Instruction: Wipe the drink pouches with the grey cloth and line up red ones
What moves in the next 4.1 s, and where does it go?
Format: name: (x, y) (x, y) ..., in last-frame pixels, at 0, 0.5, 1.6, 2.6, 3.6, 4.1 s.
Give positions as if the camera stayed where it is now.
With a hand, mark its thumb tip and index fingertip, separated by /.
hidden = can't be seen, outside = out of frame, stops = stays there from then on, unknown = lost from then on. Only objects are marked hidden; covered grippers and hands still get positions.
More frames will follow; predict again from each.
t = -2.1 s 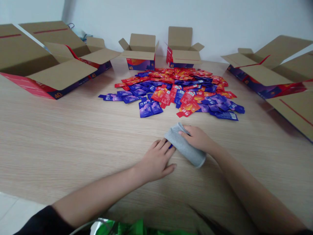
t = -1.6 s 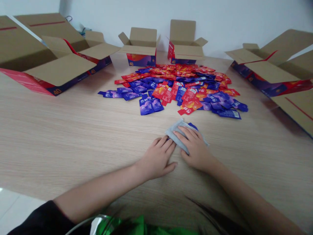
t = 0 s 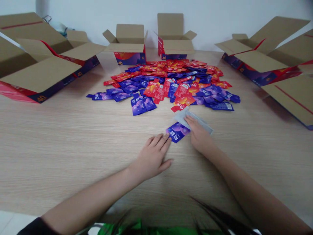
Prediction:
grey cloth: (193, 121) (188, 123) (194, 117) (180, 121) (191, 123) (181, 128)
purple drink pouch: (177, 132) (176, 133) (181, 125) (176, 133) (176, 130) (178, 128)
left hand: (173, 162)/(172, 141) (173, 162)/(172, 141) (173, 135)/(175, 132) (169, 149)/(169, 137) (173, 153)/(171, 136) (172, 152)/(171, 138)
right hand: (190, 134)/(179, 121) (189, 138)/(177, 125) (200, 127)/(193, 116) (190, 135)/(178, 122) (188, 139)/(177, 125) (186, 141)/(173, 126)

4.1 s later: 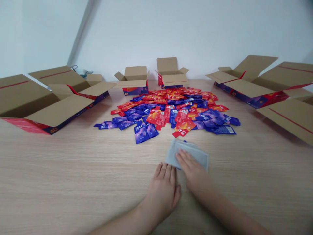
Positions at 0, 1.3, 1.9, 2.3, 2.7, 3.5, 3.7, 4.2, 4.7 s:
grey cloth: (186, 155) (187, 135) (186, 116) (187, 121) (206, 149) (177, 168) (200, 161) (198, 157) (186, 171)
purple drink pouch: (184, 157) (178, 132) (181, 131) (183, 130) stops
purple drink pouch: (141, 134) (141, 134) (141, 129) (168, 157) (177, 163) (183, 160) (180, 169) (183, 169) (186, 157)
left hand: (179, 187)/(177, 167) (179, 153)/(178, 139) (151, 132)/(149, 123) (178, 168)/(172, 154) (175, 172)/(180, 163) (175, 192)/(169, 175) (176, 193)/(170, 170) (178, 201)/(177, 176) (179, 201)/(174, 177)
right hand: (193, 171)/(177, 153) (191, 149)/(178, 135) (187, 126)/(179, 116) (193, 133)/(183, 121) (216, 164)/(198, 150) (182, 181)/(171, 165) (195, 176)/(184, 157) (193, 174)/(182, 156) (188, 184)/(174, 165)

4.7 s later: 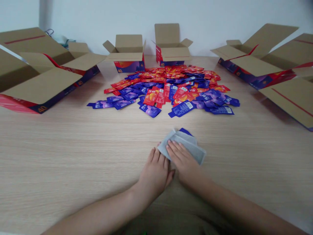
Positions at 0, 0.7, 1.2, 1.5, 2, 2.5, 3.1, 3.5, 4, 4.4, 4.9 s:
grey cloth: (181, 146) (195, 137) (194, 131) (183, 139) (187, 139) (191, 128) (194, 131) (197, 131) (177, 147) (176, 148) (190, 133)
purple drink pouch: (182, 135) (176, 143) (175, 140) (176, 136) (173, 141) (174, 144) (170, 148) (176, 151) (180, 143) (183, 137) (178, 144)
left hand: (174, 170)/(170, 152) (172, 166)/(169, 147) (170, 163)/(168, 146) (169, 162)/(166, 147) (172, 163)/(168, 146) (173, 159)/(170, 142) (159, 138)/(158, 143) (162, 148)/(163, 142) (169, 169)/(167, 154) (172, 169)/(171, 158) (171, 167)/(171, 154)
right hand: (183, 157)/(171, 142) (193, 147)/(182, 133) (191, 147)/(178, 133) (185, 153)/(170, 140) (188, 155)/(171, 143) (193, 139)/(179, 128) (201, 140)/(191, 127) (198, 141)/(188, 125) (178, 160)/(165, 146) (179, 157)/(167, 144) (190, 149)/(177, 135)

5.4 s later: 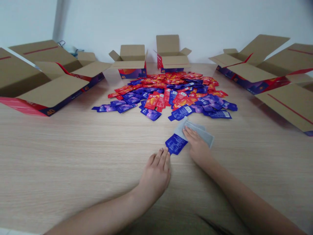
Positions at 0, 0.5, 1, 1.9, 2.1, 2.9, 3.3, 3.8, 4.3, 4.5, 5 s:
grey cloth: (194, 133) (181, 142) (189, 121) (194, 111) (194, 111) (182, 130) (191, 127) (180, 137) (188, 133) (181, 140) (181, 137)
purple drink pouch: (177, 142) (165, 141) hidden hidden hidden (188, 112) stops
purple drink pouch: (152, 114) (152, 114) (152, 114) (168, 131) (182, 138) (180, 142) (183, 141) (180, 140) (178, 141) (183, 134) (180, 138)
left hand: (169, 167)/(169, 155) (160, 157)/(159, 144) (176, 138)/(176, 125) (173, 149)/(167, 135) (191, 165)/(184, 147) (177, 161)/(176, 145) (177, 162)/(174, 145) stops
right hand: (191, 150)/(178, 136) (186, 153)/(170, 141) (189, 131)/(178, 121) (193, 120)/(185, 109) (193, 122)/(184, 112) (185, 140)/(181, 130) (198, 134)/(194, 124) (178, 147)/(175, 134) (180, 143)/(177, 132) (178, 147)/(173, 134) (180, 147)/(173, 134)

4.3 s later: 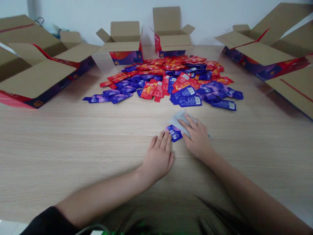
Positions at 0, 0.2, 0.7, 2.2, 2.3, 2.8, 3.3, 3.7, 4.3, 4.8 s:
grey cloth: (188, 125) (180, 132) (181, 128) (186, 123) (191, 121) (189, 126) (173, 133) (173, 133) (176, 132) (188, 123)
purple drink pouch: (177, 133) (183, 125) (179, 130) (174, 132) (175, 130) (172, 133) (178, 124) (179, 124) (178, 122) (171, 137)
left hand: (173, 153)/(171, 137) (173, 153)/(171, 139) (173, 153)/(171, 138) (172, 153)/(166, 137) (171, 153)/(166, 136) (171, 153)/(164, 135) (171, 153)/(165, 138) (172, 154)/(166, 140) (170, 152)/(166, 138) (172, 148)/(165, 133)
right hand: (180, 135)/(176, 123) (177, 139)/(172, 126) (179, 139)/(172, 126) (181, 136)/(176, 123) (184, 134)/(180, 120) (185, 134)/(177, 122) (178, 142)/(166, 128) (178, 143)/(166, 130) (181, 139)/(169, 128) (190, 133)/(180, 124)

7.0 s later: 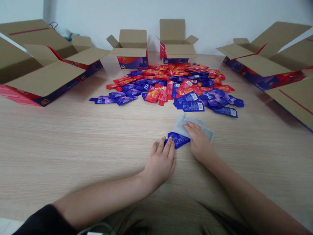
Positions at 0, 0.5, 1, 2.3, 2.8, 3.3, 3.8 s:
grey cloth: (193, 128) (194, 128) (186, 134) (187, 132) (180, 135) (182, 135) (199, 122)
purple drink pouch: (179, 139) (179, 138) (177, 142) (176, 140) (182, 125) (183, 124) (164, 92)
left hand: (175, 158)/(174, 143) (175, 158)/(174, 144) (174, 158)/(172, 145) (173, 157)/(171, 145) (174, 158)/(172, 145) (174, 157)/(172, 143) (166, 108)/(159, 101)
right hand: (192, 139)/(182, 128) (192, 140)/(183, 127) (186, 146)/(177, 132) (187, 145)/(177, 131) (184, 147)/(172, 134) (187, 144)/(173, 132) (198, 131)/(191, 120)

